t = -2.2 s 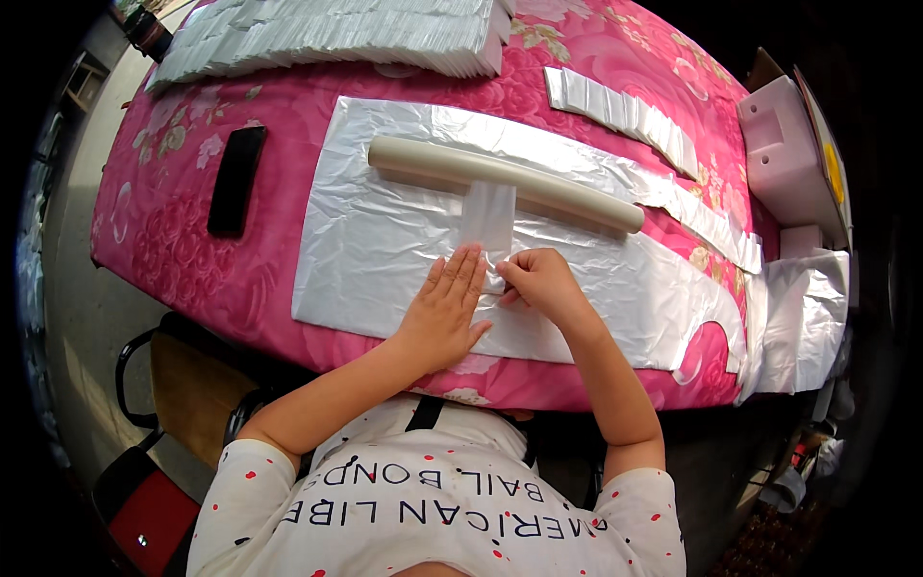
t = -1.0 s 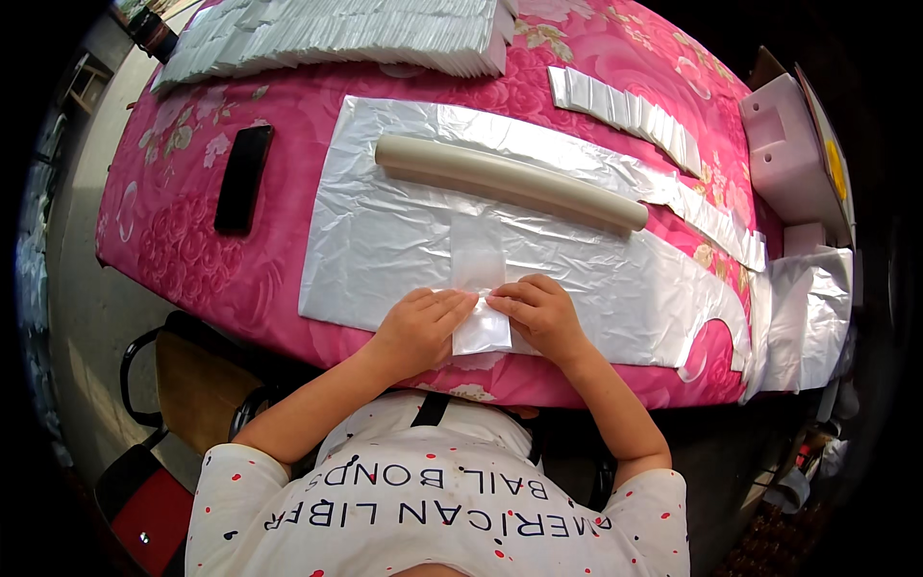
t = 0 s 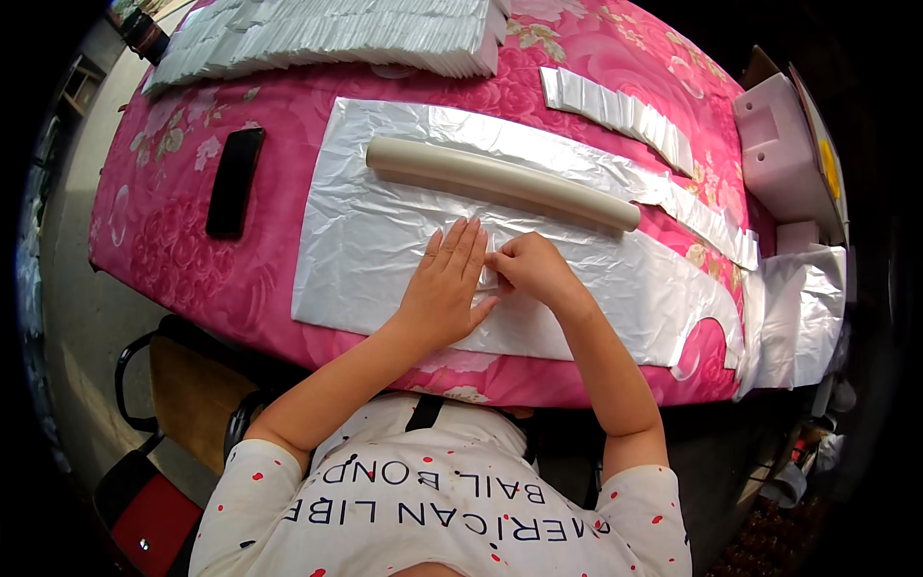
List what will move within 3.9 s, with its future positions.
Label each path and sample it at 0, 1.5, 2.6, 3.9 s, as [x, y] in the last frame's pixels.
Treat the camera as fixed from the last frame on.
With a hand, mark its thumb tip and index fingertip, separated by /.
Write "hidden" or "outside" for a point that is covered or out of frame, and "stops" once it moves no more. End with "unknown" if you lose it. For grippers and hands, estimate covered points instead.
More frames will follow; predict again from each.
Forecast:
cream plastic rolling tube: [505, 176] [505, 176] [502, 190] [594, 299]
translucent white plastic bag: [526, 225] [526, 225] [526, 225] [585, 272]
left hand: [489, 299]/[480, 231] [347, 381]/[355, 378] [428, 331]/[444, 310] [604, 353]/[615, 314]
right hand: [487, 257]/[499, 281] [333, 393]/[314, 349] [585, 210]/[590, 173] [657, 333]/[667, 331]

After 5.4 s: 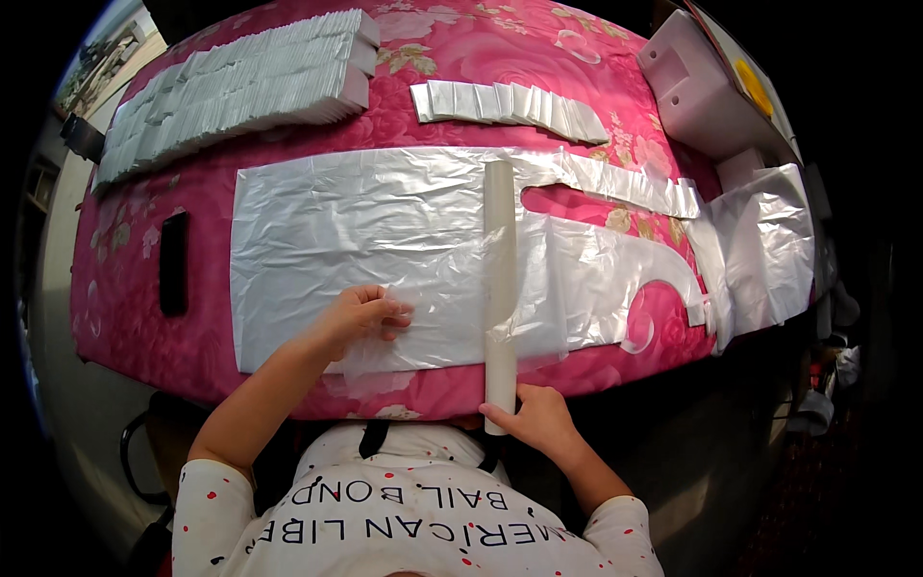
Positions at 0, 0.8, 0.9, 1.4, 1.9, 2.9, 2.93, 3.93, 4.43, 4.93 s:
cream plastic rolling tube: [500, 296] [512, 302] [512, 301] [509, 298] [509, 298] [509, 298] [509, 298] [509, 298] [475, 303] [343, 310]
translucent white plastic bag: [440, 274] [440, 261] [437, 259] [432, 257] [429, 258] [381, 254] [379, 253] [399, 261] [367, 263] [325, 268]
left hand: [394, 302]/[392, 309] [487, 306]/[492, 256] [491, 311]/[492, 261] [488, 310]/[483, 260] [488, 313]/[484, 262] [489, 321]/[485, 269] [483, 326]/[479, 274] [338, 336]/[343, 319] [320, 355]/[324, 339] [279, 389]/[275, 372]
right hand: [486, 408]/[509, 403] [503, 409]/[521, 407] [503, 410]/[520, 408] [517, 224]/[503, 229] [648, 160]/[634, 141] [289, 302]/[291, 265] [294, 300]/[295, 257] [636, 255]/[655, 235] [451, 370]/[433, 318] [379, 338]/[351, 290]

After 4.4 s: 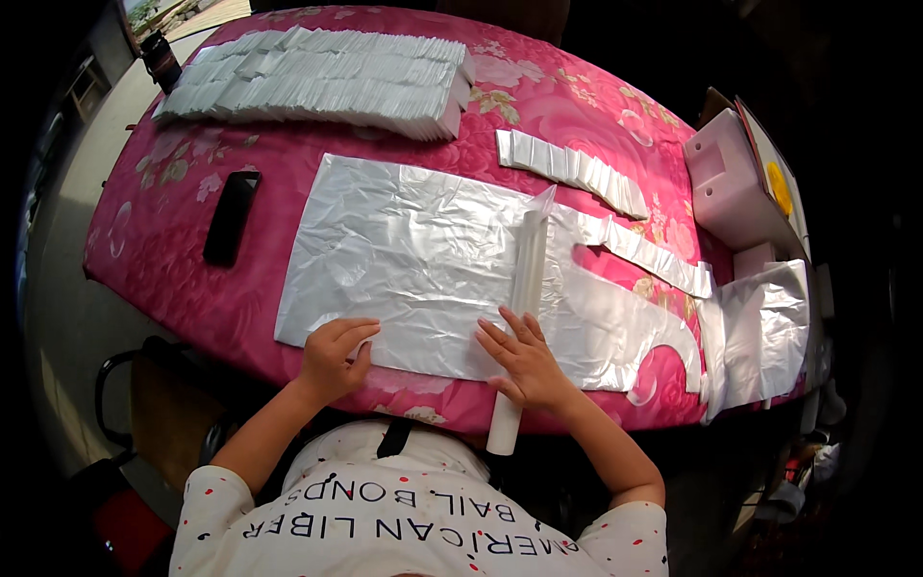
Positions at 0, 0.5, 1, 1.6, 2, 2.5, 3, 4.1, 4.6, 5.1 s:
cream plastic rolling tube: [522, 329] [405, 307] [313, 287] [298, 271] [324, 297] [341, 344] [337, 359] [363, 422] [411, 310] [407, 321]
translucent white plastic bag: [425, 274] [383, 269] [312, 273] [309, 253] [342, 275] [361, 301] [370, 307] [483, 278] [434, 280] [426, 288]
left hand: [365, 344]/[376, 329] [311, 366]/[314, 349] [283, 387]/[284, 368] [310, 399]/[291, 361] [292, 425]/[325, 391] [314, 390]/[329, 400] [313, 416]/[331, 418] [308, 450]/[323, 428] [402, 371]/[412, 330] [418, 431]/[416, 369]
right hand: [483, 386]/[477, 336] [426, 342]/[411, 292] [308, 289]/[298, 232] [295, 249]/[320, 198] [340, 211]/[345, 215] [387, 244]/[401, 238] [424, 221]/[417, 229] [556, 209]/[552, 214] [475, 221]/[475, 224] [439, 320]/[433, 285]

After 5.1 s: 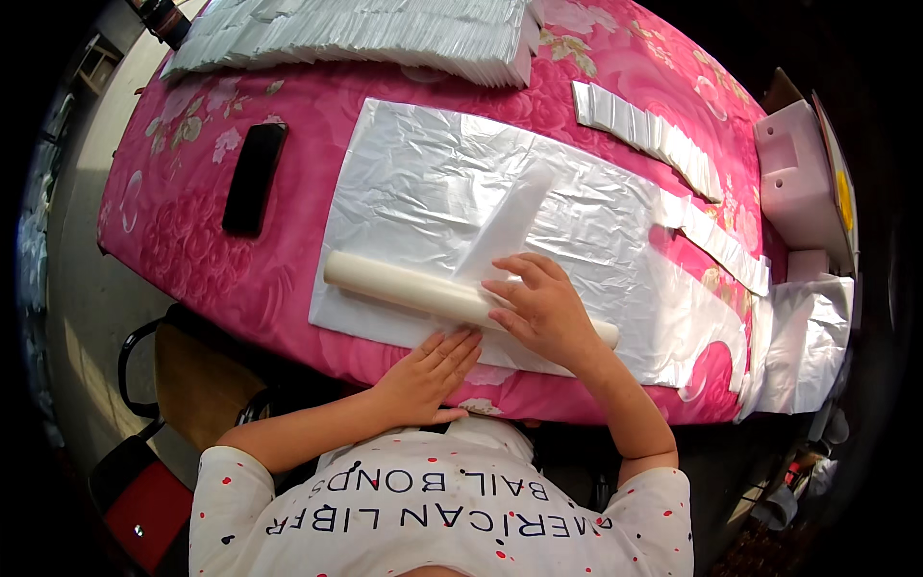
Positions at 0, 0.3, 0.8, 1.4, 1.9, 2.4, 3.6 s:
cream plastic rolling tube: [469, 301] [560, 251] [492, 325] [528, 186] [526, 195] stops
translucent white plastic bag: [487, 257] [485, 273] [488, 272] [485, 283] [481, 306] [486, 302] [483, 319]
left hand: [468, 415]/[472, 349] [469, 420]/[473, 354] [461, 416]/[481, 357] [453, 395]/[486, 374] [441, 403]/[474, 380] [461, 352]/[465, 300] [452, 360]/[477, 333]
right hand: [505, 302]/[502, 263] [574, 284]/[583, 248] [516, 342]/[508, 309] [548, 215]/[538, 180] [493, 358]/[472, 334] [502, 324]/[497, 315] [513, 337]/[490, 320]

